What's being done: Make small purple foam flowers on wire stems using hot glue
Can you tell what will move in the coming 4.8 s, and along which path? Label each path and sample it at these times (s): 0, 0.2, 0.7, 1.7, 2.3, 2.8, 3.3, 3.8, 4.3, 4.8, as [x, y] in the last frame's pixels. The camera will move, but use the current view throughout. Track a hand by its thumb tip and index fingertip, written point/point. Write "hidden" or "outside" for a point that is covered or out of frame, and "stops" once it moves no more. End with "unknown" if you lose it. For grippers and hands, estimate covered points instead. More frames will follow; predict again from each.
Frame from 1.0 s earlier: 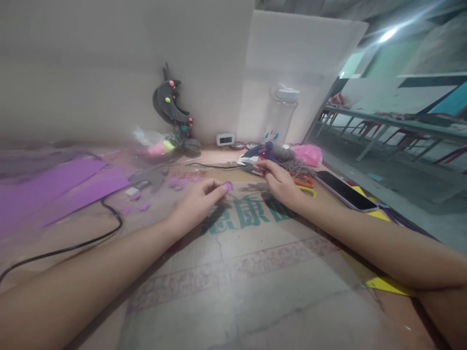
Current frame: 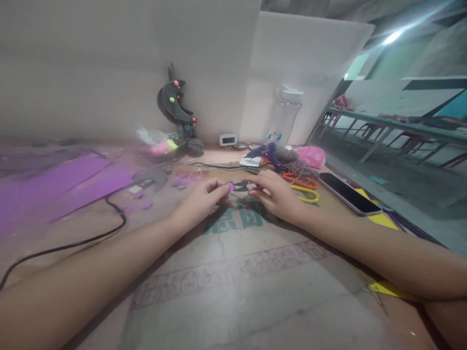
small purple foam flower with gray stem: [231, 187] [231, 187] [230, 187] [229, 185] [232, 188] [232, 191] [233, 189] [234, 191] [239, 197] [241, 194]
pink-handled thread snips: [247, 186] [246, 188] [247, 188] [249, 184] [248, 187] [247, 187] [248, 187] [251, 174] [246, 181] [246, 181]
left hand: [233, 186]/[225, 197] [232, 186]/[224, 198] [233, 186]/[225, 199] [233, 183]/[227, 195] [234, 188]/[229, 196] [234, 192]/[230, 199] [236, 191]/[229, 200] [236, 188]/[227, 203] [236, 193]/[232, 204] [241, 200]/[234, 198]
right hand: [249, 191]/[242, 182] [248, 191]/[241, 183] [249, 191]/[242, 184] [250, 190]/[246, 182] [250, 190]/[244, 183] [250, 190]/[245, 183] [251, 188]/[246, 184] [255, 181]/[246, 169] [244, 191]/[241, 196] [243, 194]/[242, 197]

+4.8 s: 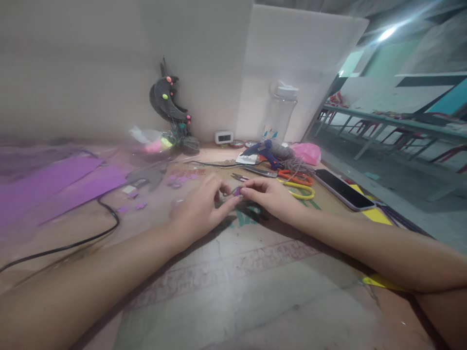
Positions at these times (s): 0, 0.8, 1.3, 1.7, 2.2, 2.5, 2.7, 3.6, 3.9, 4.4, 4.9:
left hand: [237, 198]/[230, 196] [235, 196]/[230, 203] [230, 189]/[232, 182] [235, 194]/[233, 191] [234, 191]/[231, 195] [236, 194]/[238, 192] [237, 198]/[237, 196] [237, 197]/[234, 205] [232, 190]/[231, 198] [232, 197]/[231, 207] [233, 196]/[230, 205]
right hand: [239, 192]/[238, 194] [237, 195]/[238, 199] [239, 196]/[237, 201] [238, 196]/[238, 199] [239, 195]/[238, 197] [240, 192]/[239, 194] [239, 195]/[238, 197] [239, 191]/[240, 194] [240, 191]/[239, 189] [243, 194]/[232, 185] [240, 191]/[235, 191]

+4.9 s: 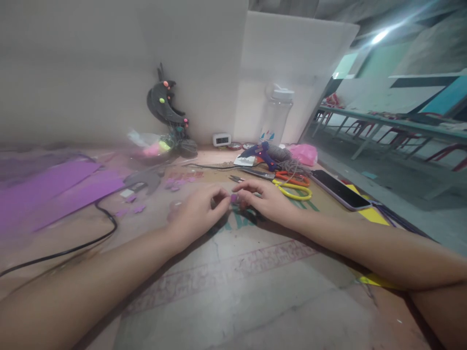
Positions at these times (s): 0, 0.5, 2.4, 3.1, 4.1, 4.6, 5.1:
small purple foam flower with gray stem: [234, 198] [233, 195] [225, 187] [222, 183] [222, 185] stops
blue hot glue gun: [258, 151] [258, 151] [267, 156] [263, 188] stops
left hand: [230, 198]/[228, 207] [233, 197]/[234, 203] [224, 187]/[220, 194] [220, 183]/[219, 188] [222, 184]/[219, 192] stops
right hand: [237, 193]/[233, 193] [237, 193]/[237, 198] [257, 167]/[255, 169] [255, 196]/[263, 195] stops

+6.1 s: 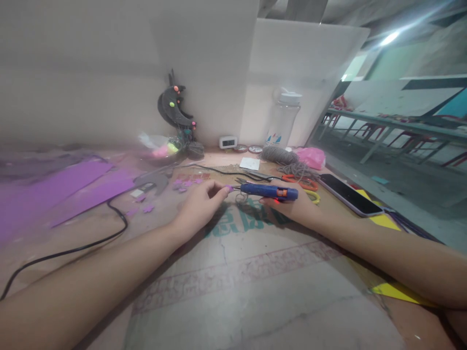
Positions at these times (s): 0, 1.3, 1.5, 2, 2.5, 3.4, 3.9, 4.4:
small purple foam flower with gray stem: [230, 189] [232, 190] [233, 190] [233, 192] [235, 192] [239, 193] [237, 205] [240, 200]
blue hot glue gun: [268, 192] [268, 152] [265, 155] stops
left hand: [230, 188]/[227, 195] [233, 192]/[230, 192] [233, 191]/[229, 193] [232, 190]/[229, 195] [236, 192]/[231, 194] [241, 199]/[236, 205] [236, 201]/[239, 201] unknown
right hand: [260, 200]/[269, 199] [266, 158]/[270, 158] [264, 157]/[267, 154] [253, 185]/[254, 182] [243, 202]/[233, 204] [240, 196]/[241, 199] [236, 207]/[241, 209] [243, 201]/[245, 203]

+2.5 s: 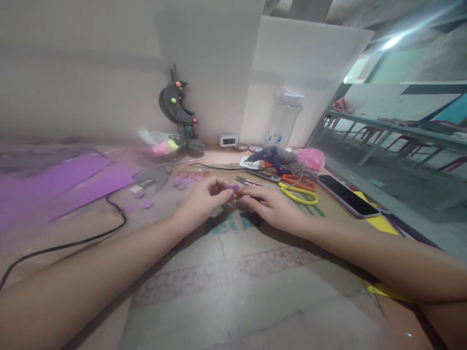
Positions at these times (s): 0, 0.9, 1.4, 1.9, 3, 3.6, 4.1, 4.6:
small purple foam flower with gray stem: [235, 190] [239, 191] [237, 203] [239, 198] [240, 197] [241, 195] [241, 199] hidden
left hand: [236, 190]/[231, 192] [241, 197]/[236, 203] [236, 199]/[239, 199] unknown
right hand: [243, 200]/[233, 202] [240, 194]/[241, 197] [236, 205]/[241, 207] [243, 199]/[244, 201] [241, 199]/[241, 201] [241, 197]/[242, 200] [240, 197]/[240, 195] [240, 198]/[242, 203]

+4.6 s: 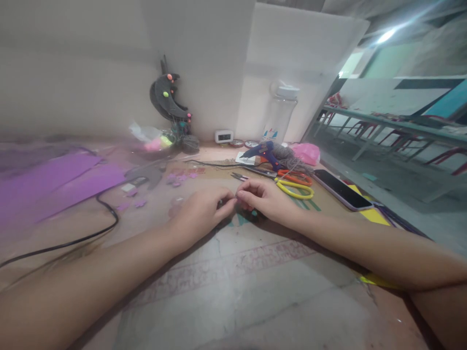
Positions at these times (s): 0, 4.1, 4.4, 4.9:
small purple foam flower with gray stem: hidden [221, 199] [232, 187] [237, 197]
left hand: [236, 201]/[231, 212] [224, 191]/[230, 178] [224, 184]/[227, 173] [227, 196]/[232, 181]
right hand: [235, 194]/[238, 199] [250, 194]/[252, 206] [240, 183]/[241, 192] [239, 191]/[242, 198]

